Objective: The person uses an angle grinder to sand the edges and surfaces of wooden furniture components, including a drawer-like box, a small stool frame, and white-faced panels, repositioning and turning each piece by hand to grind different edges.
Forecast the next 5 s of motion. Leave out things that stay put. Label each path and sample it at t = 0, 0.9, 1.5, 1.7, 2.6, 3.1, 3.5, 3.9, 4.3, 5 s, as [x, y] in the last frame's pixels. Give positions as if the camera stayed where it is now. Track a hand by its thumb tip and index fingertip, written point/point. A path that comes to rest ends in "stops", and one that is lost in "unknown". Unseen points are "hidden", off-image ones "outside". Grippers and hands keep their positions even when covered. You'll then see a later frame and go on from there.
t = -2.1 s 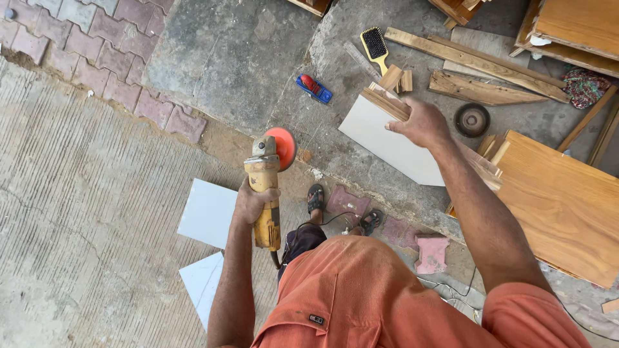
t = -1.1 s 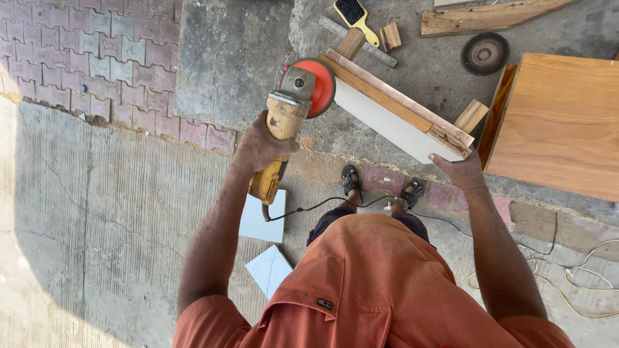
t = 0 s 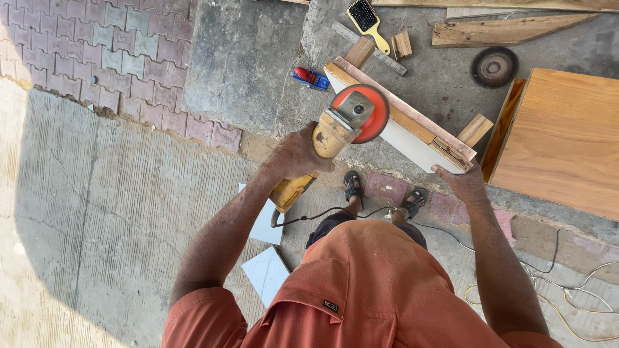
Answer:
yellow angle grinder with orange disc: [324, 145] [392, 177] [347, 143] [348, 145] [392, 181] [295, 115] [259, 136] [271, 170] [271, 176] [271, 152]
small white-topped wooden stool: [399, 116] [386, 111] [386, 117] [388, 118] [389, 111] [404, 120] [409, 112] [406, 119] [410, 106] [408, 112]
left hand: [329, 170]/[320, 133] [389, 208]/[387, 158] [355, 171]/[342, 132] [355, 173]/[343, 135] [396, 205]/[385, 163] [308, 136]/[295, 112] [270, 144]/[263, 126] [280, 171]/[274, 159] [279, 178]/[274, 166] [285, 169]/[271, 146]
right hand: [429, 165]/[440, 150] [425, 163]/[437, 142] [422, 166]/[434, 146] [421, 167]/[435, 146] [426, 162]/[433, 144] [428, 166]/[437, 150] [434, 166]/[449, 148] [515, 145]/[529, 121] [395, 98]/[418, 66] [432, 160]/[443, 148]

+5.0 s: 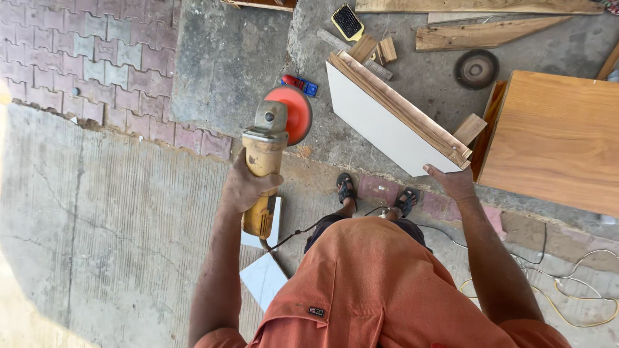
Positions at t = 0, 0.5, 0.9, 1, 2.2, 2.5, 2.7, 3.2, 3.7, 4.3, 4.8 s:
yellow angle grinder with orange disc: [263, 162] [284, 125] [290, 127] [294, 131] [362, 170] [306, 130] [275, 110] [264, 145] [278, 179] [303, 169] [318, 177]
small white-topped wooden stool: [395, 116] [391, 121] [392, 121] [389, 120] [380, 115] [389, 122] [391, 123] [398, 124] [435, 108] outside outside
left hand: [278, 178]/[263, 156] [297, 146]/[284, 119] [301, 151]/[288, 121] [304, 154]/[290, 122] [363, 198]/[357, 154] [317, 156]/[305, 126] [290, 126]/[277, 103] [276, 153]/[266, 136] [286, 185]/[283, 169] [317, 171]/[311, 157] [328, 180]/[324, 162]
right hand: [420, 162]/[430, 149] [413, 168]/[426, 152] [413, 168]/[424, 152] [413, 168]/[425, 151] [411, 164]/[424, 144] [412, 167]/[424, 151] [412, 170]/[425, 153] [422, 173]/[436, 161] [481, 154]/[500, 132] outside outside

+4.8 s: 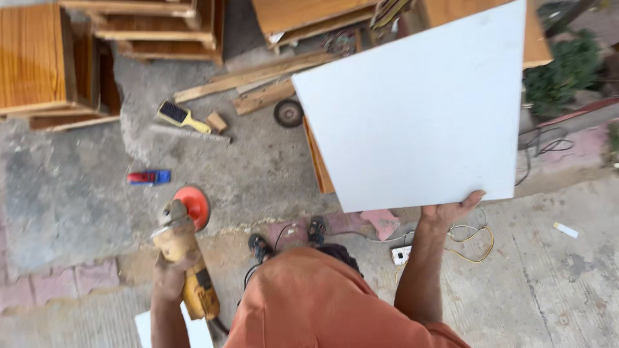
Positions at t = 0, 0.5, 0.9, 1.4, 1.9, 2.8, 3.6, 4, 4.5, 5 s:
yellow angle grinder with orange disc: [184, 254] [192, 261] [204, 259] [218, 265] [216, 256] [216, 245] [267, 228] [289, 203] [309, 150] [304, 142]
small white-topped wooden stool: [421, 114] [389, 131] [371, 129] [370, 125] [369, 123] [389, 121] [402, 131] [401, 127] [404, 131] [401, 141]
left hand: [194, 252]/[186, 238] [204, 261]/[193, 248] [215, 256]/[203, 245] [232, 268]/[218, 258] [226, 253]/[219, 242] [225, 246]/[220, 234] [275, 229]/[274, 216] [295, 206]/[293, 193] [308, 145]/[320, 144] [303, 135]/[317, 137]
right hand: [479, 193]/[472, 160] [457, 162]/[441, 147] [434, 107]/[416, 106] [415, 103]/[443, 90] [366, 171]/[350, 176] [412, 178]/[389, 170] [428, 181]/[418, 174] [433, 178]/[417, 172] [432, 182]/[420, 177] [425, 186]/[413, 183]

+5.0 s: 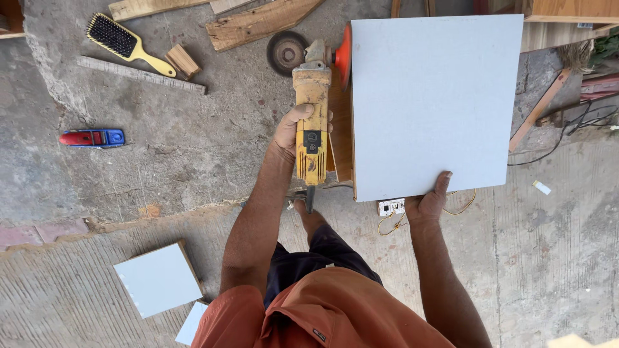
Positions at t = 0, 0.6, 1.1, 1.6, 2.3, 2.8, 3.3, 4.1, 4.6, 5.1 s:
yellow angle grinder with orange disc: [312, 108] [311, 105] [317, 103] [317, 133] [322, 144] [326, 199] [327, 238] [333, 241] [334, 244] [327, 248]
left hand: [313, 101]/[330, 100] [312, 100]/[329, 98] [321, 96]/[336, 93] [320, 132]/[335, 126] [328, 145]/[338, 135] [331, 204]/[342, 193] [330, 242]/[341, 225] [338, 245]/[348, 227] [339, 248]/[349, 233] [331, 251]/[340, 234]
right hand: [453, 171]/[436, 160] [449, 171]/[433, 163] [450, 168]/[433, 158] [450, 163]/[432, 151] [451, 159]/[430, 146] [457, 153]/[434, 136] [458, 149]/[436, 135] [446, 148]/[427, 139] stops

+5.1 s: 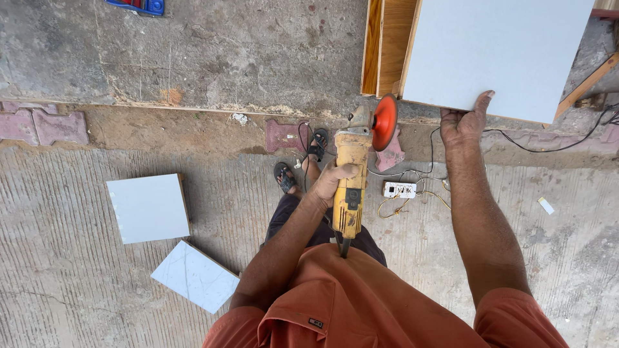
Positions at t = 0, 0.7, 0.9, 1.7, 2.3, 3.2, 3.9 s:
yellow angle grinder with orange disc: [352, 166] [360, 159] [364, 146] [358, 104] [376, 34] [292, 66] [268, 78]
small white-topped wooden stool: [495, 37] [497, 35] [498, 34] [491, 36] [487, 38] [498, 33] outside
left hand: [357, 167]/[367, 158] [367, 160]/[375, 150] [369, 147]/[380, 139] [361, 101]/[372, 105] [385, 21]/[393, 34] [295, 50]/[310, 50] [267, 65]/[283, 56]
right hand: [498, 86]/[473, 85] [495, 89]/[471, 85] [494, 90]/[469, 85] [482, 102]/[459, 94] [476, 106]/[455, 102] [488, 93]/[479, 84] [618, 86]/outside

